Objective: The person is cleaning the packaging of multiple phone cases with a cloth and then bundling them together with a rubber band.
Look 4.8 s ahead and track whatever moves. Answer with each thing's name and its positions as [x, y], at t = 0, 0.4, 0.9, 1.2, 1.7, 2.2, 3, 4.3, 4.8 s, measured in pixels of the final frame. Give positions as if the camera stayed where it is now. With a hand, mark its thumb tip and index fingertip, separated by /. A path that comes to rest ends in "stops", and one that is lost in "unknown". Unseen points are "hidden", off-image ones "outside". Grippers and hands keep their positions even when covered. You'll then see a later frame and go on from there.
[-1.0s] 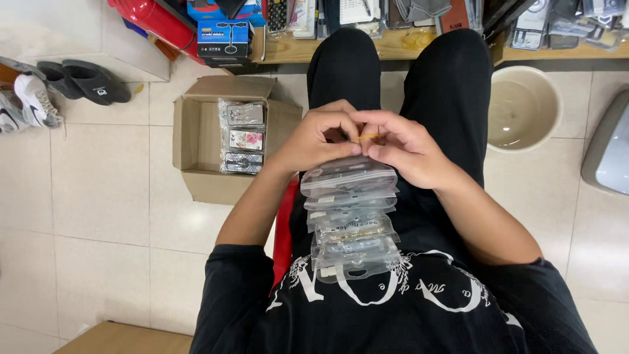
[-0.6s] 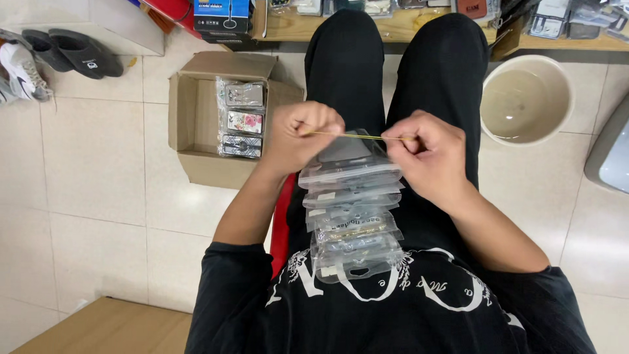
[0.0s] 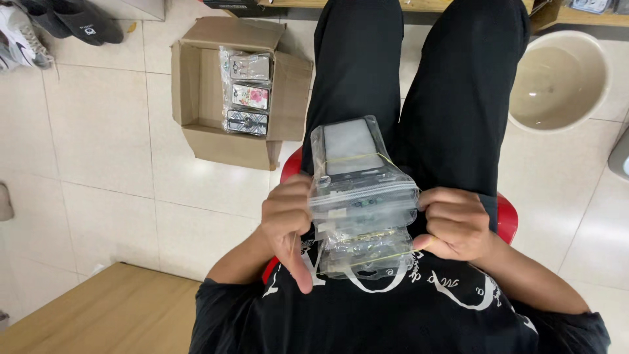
stack of phone cases in clear plastic bags: [360, 195] [361, 195] [357, 157] [349, 127] [344, 134] [383, 166] [368, 182] outside outside
yellow rubber band: [366, 262] [368, 264] [362, 212] [360, 199] hidden hidden hidden [362, 41] [429, 9]
left hand: [301, 297]/[293, 232] [337, 265]/[310, 257] [341, 212]/[308, 224] [345, 191]/[315, 198] [342, 205]/[320, 176] [362, 237]/[315, 164] [336, 252]/[287, 204] [281, 78]/[304, 42] [308, 19]/outside
right hand: [409, 244]/[441, 238] [385, 256]/[413, 256] [383, 194]/[416, 218] [375, 177]/[405, 193] [367, 186]/[382, 173] [402, 238]/[428, 150] [407, 153]/[377, 106] outside outside

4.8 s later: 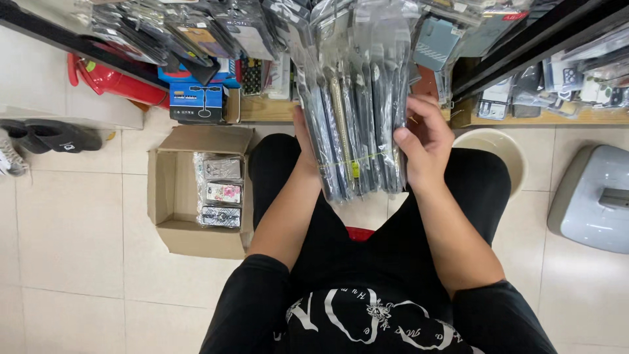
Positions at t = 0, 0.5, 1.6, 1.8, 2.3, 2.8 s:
stack of phone cases in clear plastic bags: [356, 110] [345, 138] [360, 138] [362, 138] [368, 137] [371, 134]
yellow rubber band: [359, 159] [346, 188] [349, 185] [351, 186] stops
left hand: [266, 158]/[292, 131] [271, 161]/[300, 140] [301, 124]/[346, 108] [302, 125]/[350, 110] [302, 131]/[354, 120] [306, 132]/[354, 124]
right hand: [395, 129]/[402, 100] [384, 158]/[407, 122] [394, 172]/[387, 145] [378, 167]/[390, 147] [379, 169]/[386, 156] [384, 169]/[366, 161]

